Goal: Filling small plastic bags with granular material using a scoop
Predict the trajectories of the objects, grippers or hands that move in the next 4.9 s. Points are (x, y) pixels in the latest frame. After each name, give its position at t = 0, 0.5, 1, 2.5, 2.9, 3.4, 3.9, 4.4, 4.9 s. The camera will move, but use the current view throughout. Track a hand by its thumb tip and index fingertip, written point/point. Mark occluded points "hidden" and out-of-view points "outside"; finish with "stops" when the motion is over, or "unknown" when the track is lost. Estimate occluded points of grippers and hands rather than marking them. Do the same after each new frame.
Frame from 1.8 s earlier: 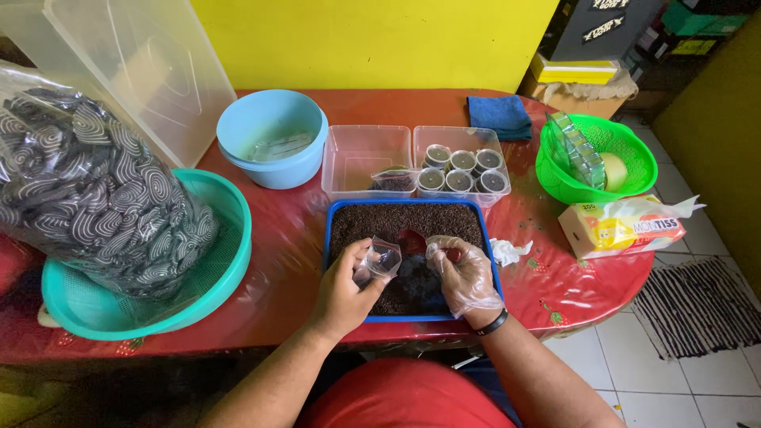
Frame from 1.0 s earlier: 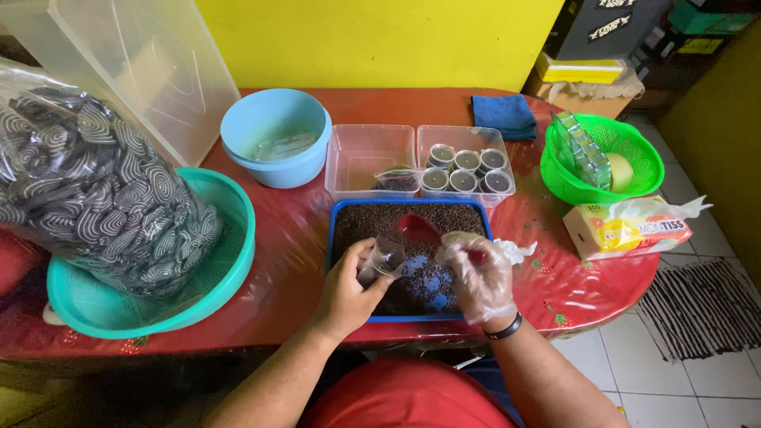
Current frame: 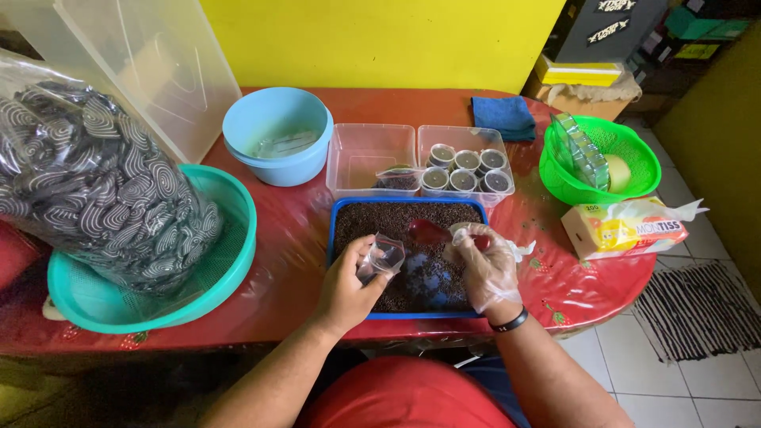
red plastic scoop: (436, 234) (430, 248) (420, 269) (439, 240) (439, 250) (438, 263) stops
left hand: (388, 272)/(374, 239) (386, 273)/(373, 239) (387, 273)/(373, 239) (391, 277)/(378, 237) (382, 270)/(381, 243) (381, 263)/(367, 236) (375, 251)/(357, 229) (384, 264)/(380, 246) (377, 300)/(366, 253)
right hand: (461, 233)/(455, 232) (443, 251)/(439, 249) (434, 262)/(427, 259) (467, 238)/(461, 237) (455, 255)/(448, 252) (447, 266)/(443, 261) stops

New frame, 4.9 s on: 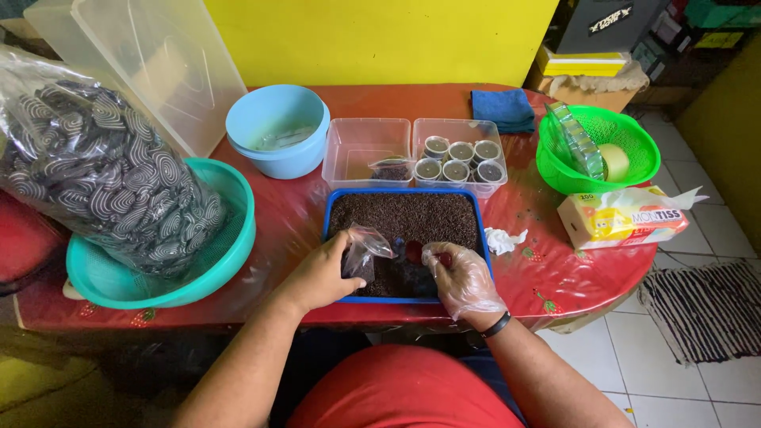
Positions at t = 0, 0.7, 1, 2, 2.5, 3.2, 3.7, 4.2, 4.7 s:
small clear plastic bag: (363, 253) (353, 245) (361, 249) (346, 237) (354, 246) (354, 255) (350, 255) (363, 254) (361, 248)
red plastic scoop: (422, 253) (420, 252) (419, 251) (416, 249) (416, 251) (415, 252) (415, 249) (398, 244) (415, 215)
left hand: (363, 284)/(354, 239) (373, 262)/(364, 241) (365, 249)/(365, 235) (361, 245)/(346, 216) (372, 277)/(364, 213) (362, 275)/(351, 222) (354, 272)/(343, 220) (374, 266)/(361, 221) (366, 281)/(360, 221)
right hand: (430, 257)/(426, 251) (429, 257)/(424, 251) (429, 256)/(425, 251) (428, 256)/(424, 252) (427, 254)/(423, 251) (429, 256)/(421, 253) (429, 251)/(425, 251) (407, 246)/(403, 243) (447, 214)/(445, 215)

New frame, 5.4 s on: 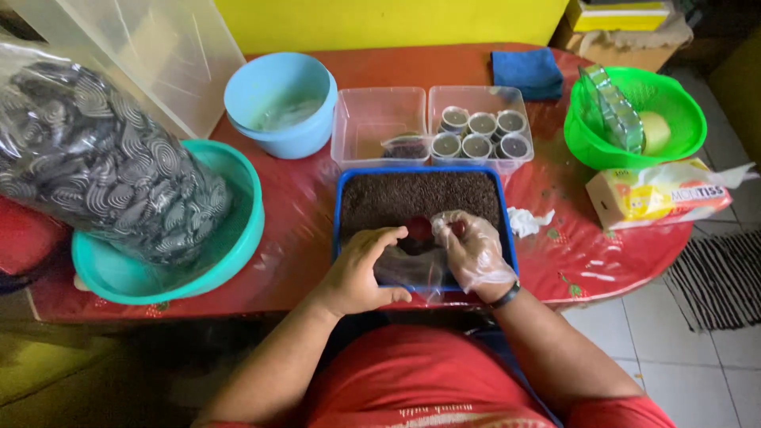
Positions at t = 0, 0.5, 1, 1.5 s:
small clear plastic bag: (408, 271) (425, 268) (379, 246) (384, 246)
red plastic scoop: (428, 228) (449, 217) (419, 243) (442, 223)
left hand: (415, 302)/(405, 228) (428, 288)/(443, 251) (389, 252)/(363, 212) (391, 260)/(376, 229)
right hand: (440, 224)/(435, 224) (471, 204)/(467, 205) (428, 233)/(421, 235) (473, 207)/(473, 209)

